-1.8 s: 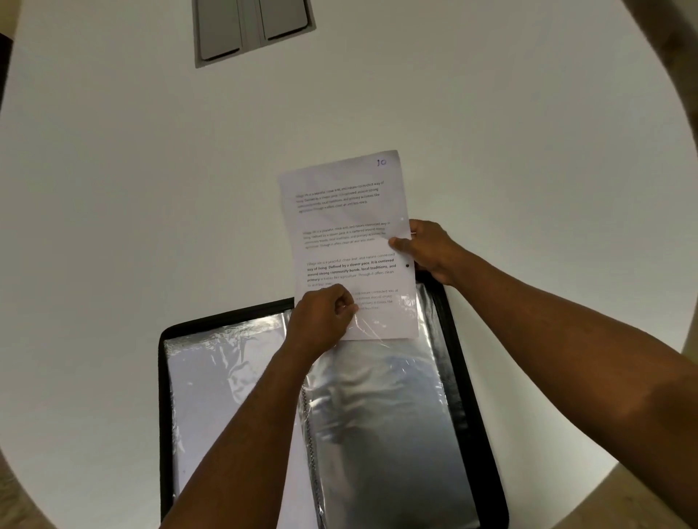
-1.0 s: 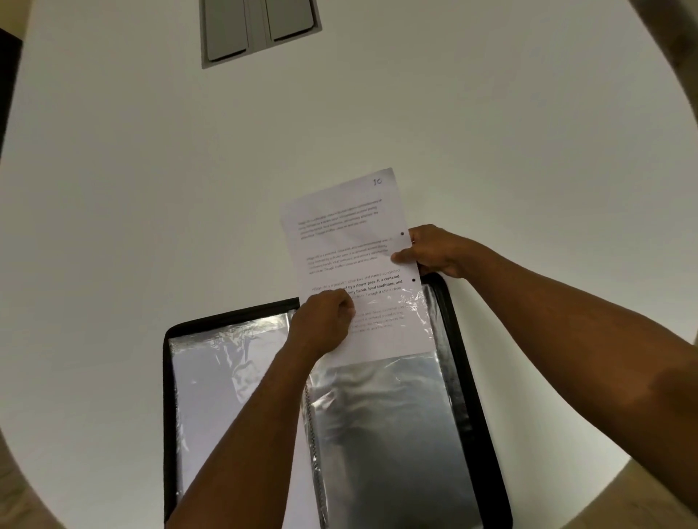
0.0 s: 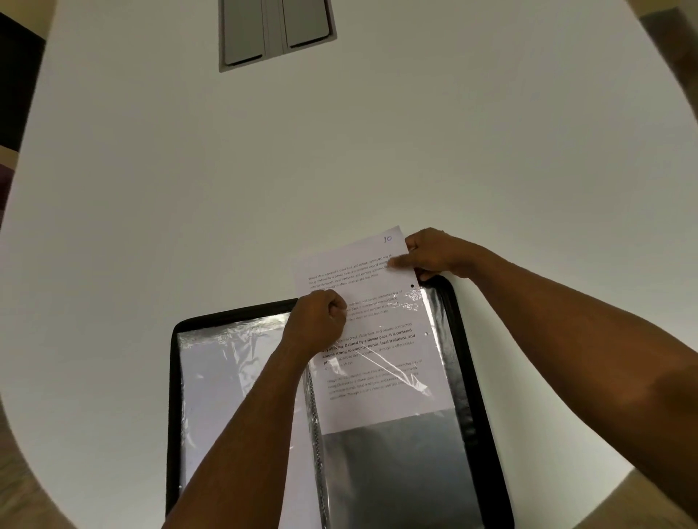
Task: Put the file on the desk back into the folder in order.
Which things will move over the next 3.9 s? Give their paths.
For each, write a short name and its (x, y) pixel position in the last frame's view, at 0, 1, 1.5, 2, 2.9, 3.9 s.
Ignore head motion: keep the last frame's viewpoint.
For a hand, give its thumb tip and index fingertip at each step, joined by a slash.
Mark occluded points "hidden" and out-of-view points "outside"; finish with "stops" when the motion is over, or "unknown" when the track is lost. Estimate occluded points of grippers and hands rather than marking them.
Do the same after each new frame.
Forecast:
printed paper sheet: (371, 333) (383, 399) (389, 411) (387, 401) (385, 337) (385, 337)
left hand: (338, 309)/(343, 309) (335, 304)/(341, 305) (341, 377)/(316, 337) (322, 393)/(304, 355) (262, 353)/(227, 332) (209, 401)/(196, 393)
right hand: (391, 264)/(399, 265) (394, 267)/(390, 272) (374, 395)/(387, 346) (377, 397)/(391, 344) (359, 331)/(375, 298) (212, 478)/(230, 419)

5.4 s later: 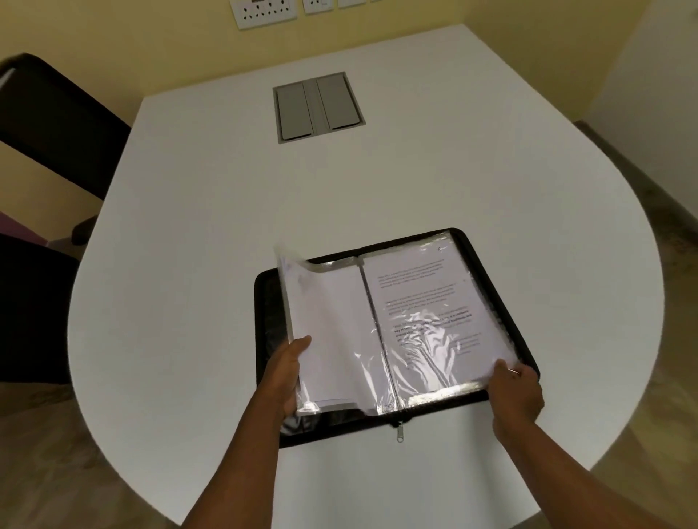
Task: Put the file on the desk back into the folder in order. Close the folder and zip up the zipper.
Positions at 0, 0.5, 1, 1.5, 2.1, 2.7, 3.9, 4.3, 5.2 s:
black zippered portfolio folder: (384, 333) (384, 333) (384, 333) (384, 333) (384, 333) (383, 332) (412, 311) (447, 304) (446, 314)
left hand: (313, 339)/(318, 338) (389, 317)/(392, 317) (436, 344)/(420, 319) (429, 377)/(406, 330) (406, 362)/(377, 326) (287, 386)/(269, 387) (341, 301)/(338, 283) (435, 305)/(441, 285) (434, 365)/(404, 323)
right hand: (500, 362)/(505, 366) (406, 340)/(401, 335) (485, 339)/(478, 331) (465, 346)/(472, 313) (464, 348)/(472, 319) (412, 383)/(415, 352) (398, 317)/(382, 288) (470, 306)/(464, 269) (495, 342)/(515, 310)

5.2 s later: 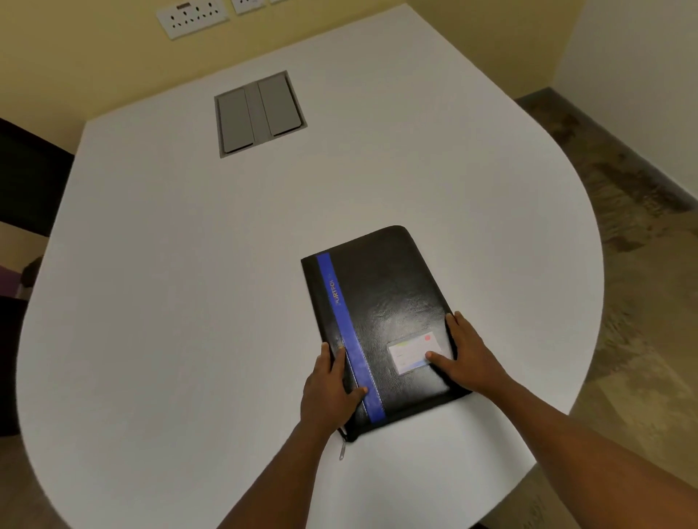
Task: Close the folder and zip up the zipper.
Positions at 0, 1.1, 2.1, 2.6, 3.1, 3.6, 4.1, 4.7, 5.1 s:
left hand: (369, 384)/(339, 342) (336, 429)/(338, 420) (340, 430)/(339, 438) (342, 426)/(338, 431) (350, 424)/(335, 429) (374, 362)/(349, 340) (396, 347)/(377, 311) stops
right hand: (428, 353)/(451, 316) (349, 448)/(356, 435) (361, 425)/(367, 431) (372, 427)/(379, 442) (399, 412)/(407, 427) (423, 399)/(429, 411) (433, 398)/(438, 411) (445, 402)/(451, 414) (441, 402)/(444, 417)

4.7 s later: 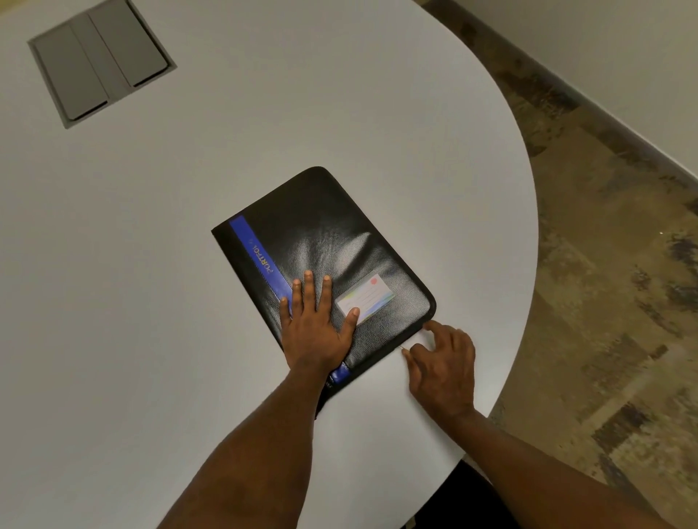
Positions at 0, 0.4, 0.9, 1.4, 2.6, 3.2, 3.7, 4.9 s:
black zippered portfolio folder: (323, 284) (321, 285) (321, 287) (323, 288) (317, 265) (308, 259) (298, 254) (279, 258)
right hand: (414, 350)/(422, 360) (409, 352)/(416, 365) (391, 361)/(394, 372) (444, 303)/(452, 311) (354, 190)/(361, 189) (310, 161)/(315, 164) (269, 185)/(271, 185) (306, 235)/(309, 219)

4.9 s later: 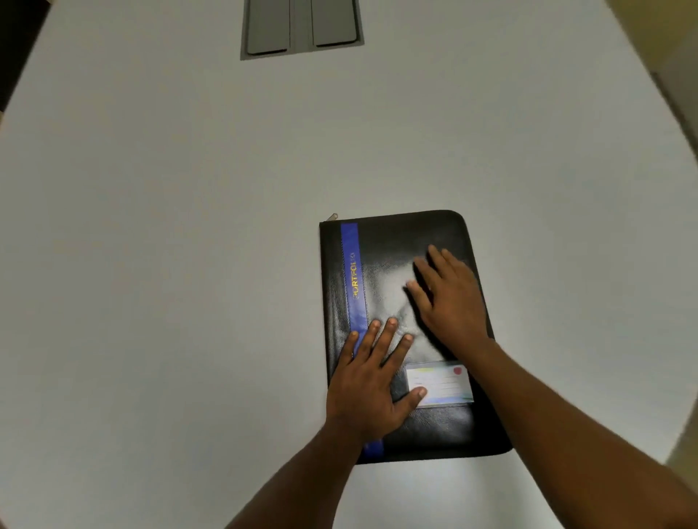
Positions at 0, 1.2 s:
left hand: (421, 385)/(404, 333) (379, 330)/(355, 286)
right hand: (413, 281)/(422, 262) (397, 301)/(415, 260)

